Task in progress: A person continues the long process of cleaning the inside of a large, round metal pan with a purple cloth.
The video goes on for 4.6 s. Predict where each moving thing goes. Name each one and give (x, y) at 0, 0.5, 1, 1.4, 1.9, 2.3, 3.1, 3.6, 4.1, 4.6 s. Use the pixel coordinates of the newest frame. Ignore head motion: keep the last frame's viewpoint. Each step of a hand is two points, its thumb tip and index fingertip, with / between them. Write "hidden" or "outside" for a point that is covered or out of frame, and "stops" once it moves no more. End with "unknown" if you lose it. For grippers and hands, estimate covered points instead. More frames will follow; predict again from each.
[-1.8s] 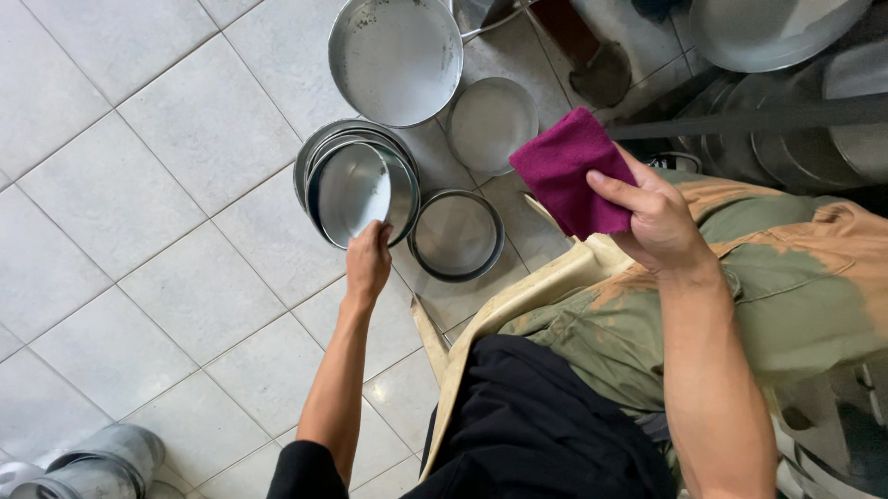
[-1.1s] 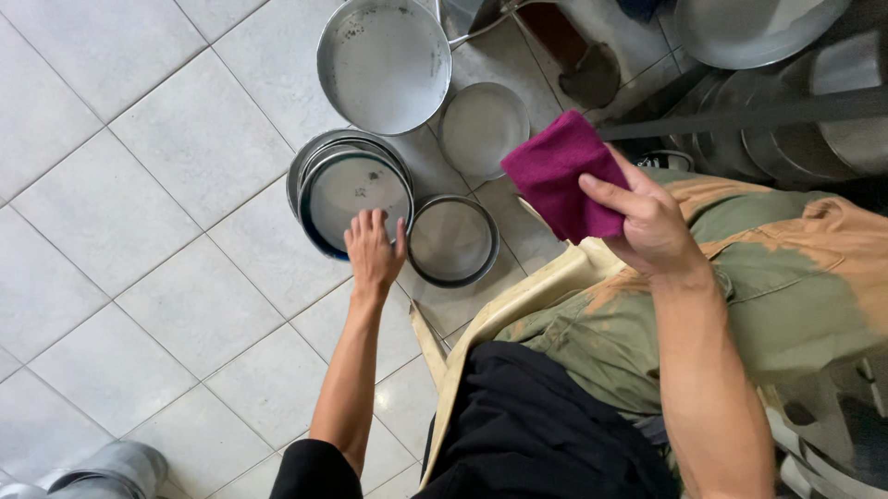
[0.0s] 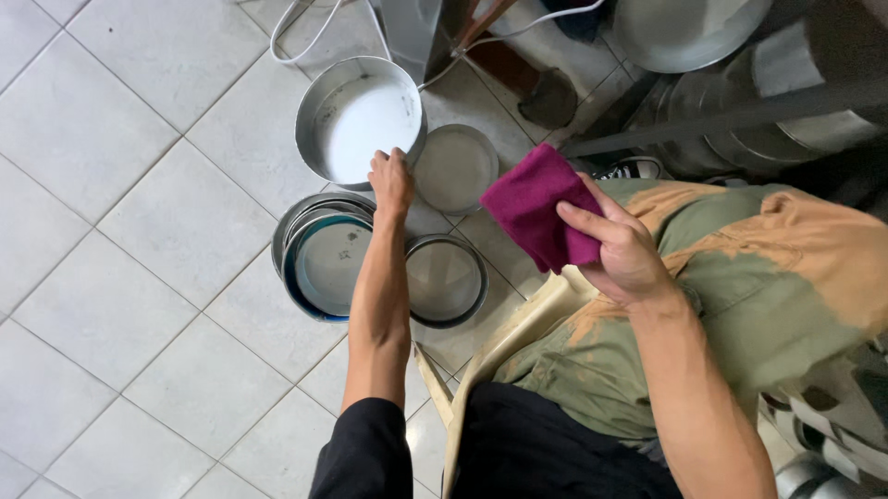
purple cloth: (542, 207) (809, 319) outside outside outside outside outside outside outside outside
large round metal pan: (359, 122) (486, 156) outside outside outside outside outside outside (860, 419) outside
left hand: (396, 169)/(398, 158) (358, 146)/(352, 126) (872, 309)/(849, 285) outside/(825, 267) outside/(804, 266) outside/(860, 281) outside/(829, 267) (868, 282)/(782, 278) (672, 262)/(689, 245) (793, 272)/(741, 263)
right hand: (562, 210)/(558, 170) (847, 323)/(859, 285) outside outside outside outside outside outside (848, 441)/outside outside

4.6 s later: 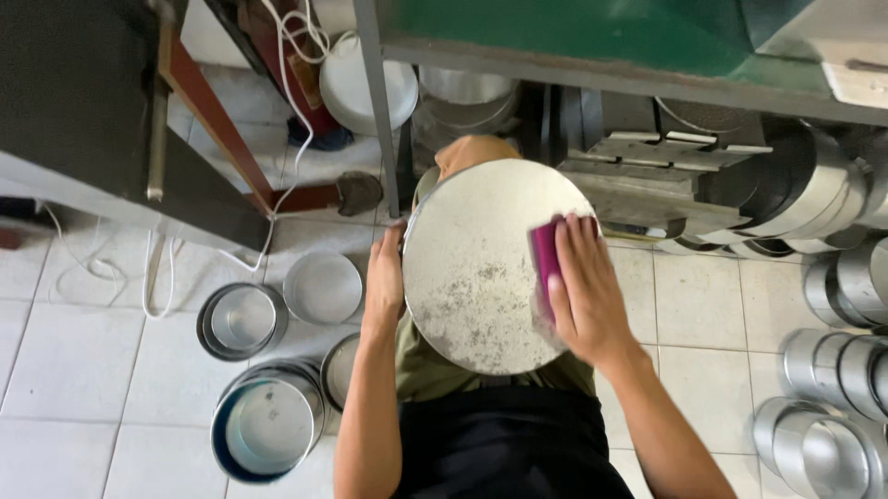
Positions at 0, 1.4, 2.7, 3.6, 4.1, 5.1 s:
purple cloth: (554, 262) (431, 278) (568, 233) (577, 227) (440, 282) (504, 163)
left hand: (401, 220)/(411, 229) (409, 244)/(415, 229) (402, 217)/(416, 223) (395, 229)/(407, 229) (427, 250)/(415, 229) (398, 233)/(411, 227)
right hand: (551, 280)/(557, 227) (433, 319)/(406, 266) (562, 256)/(578, 199) (572, 247)/(574, 204) (430, 321)/(397, 290) (493, 185)/(480, 151)

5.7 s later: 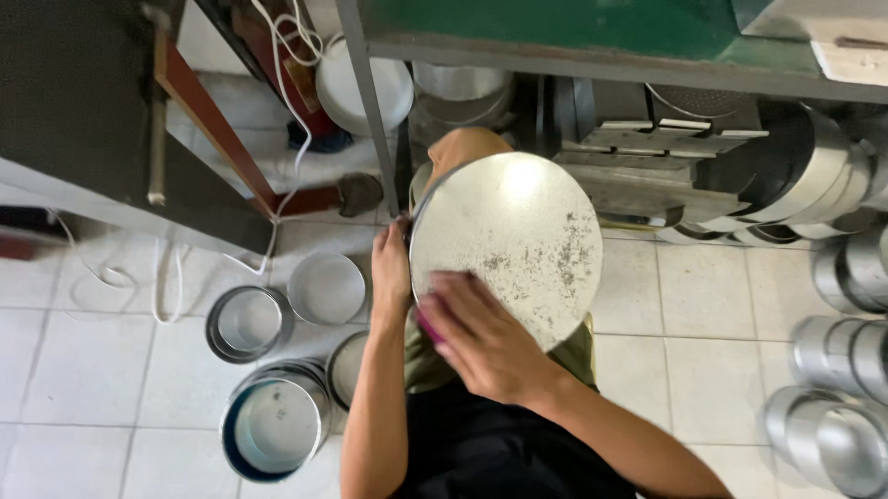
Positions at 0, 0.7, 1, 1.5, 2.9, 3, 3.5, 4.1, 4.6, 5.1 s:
purple cloth: (437, 316) (524, 287) (426, 240) (526, 273) (483, 176) (524, 176) (438, 249) (548, 268) (457, 200) (574, 266)
left hand: (397, 215)/(413, 223) (399, 221)/(417, 227) (405, 240)/(400, 222) (404, 222)/(420, 232) (394, 221)/(411, 224) (401, 219)/(416, 229) (391, 219)/(416, 243) (402, 215)/(421, 235) (394, 226)/(402, 212) (400, 212)/(414, 219)
right hand: (431, 350)/(414, 300) (515, 311)/(507, 269) (424, 270)/(398, 218) (517, 298)/(524, 247) (467, 200)/(449, 176) (513, 193)/(515, 140) (421, 287)/(395, 237) (531, 293)/(553, 240) (441, 239)/(414, 191) (561, 280)/(575, 230)

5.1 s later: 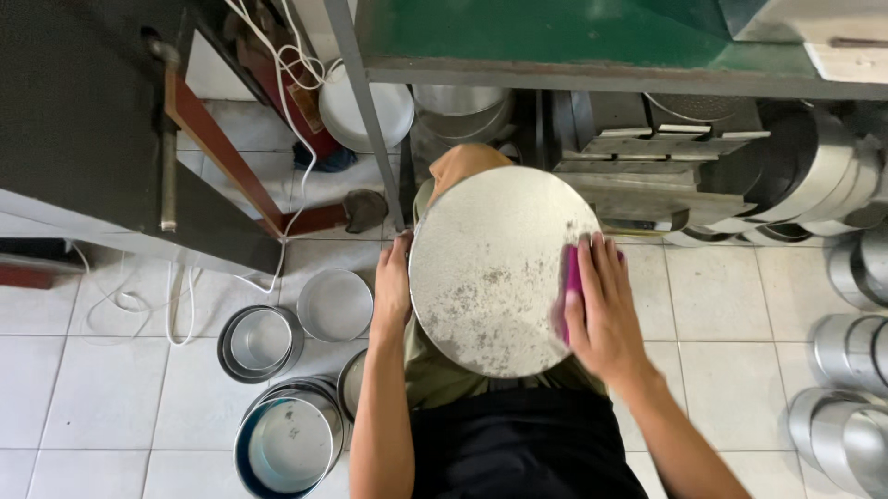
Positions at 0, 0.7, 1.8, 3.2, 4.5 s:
purple cloth: (577, 280) (435, 233) (510, 196) (514, 312) (450, 223)
left hand: (404, 233)/(417, 239) (395, 247)/(409, 250) (401, 245)/(418, 242) (409, 240)/(415, 242) (397, 253)/(403, 243)
right hand: (565, 294)/(577, 244) (427, 286)/(391, 243) (489, 229)/(467, 181) (505, 342)/(490, 318) (428, 252)/(406, 214)

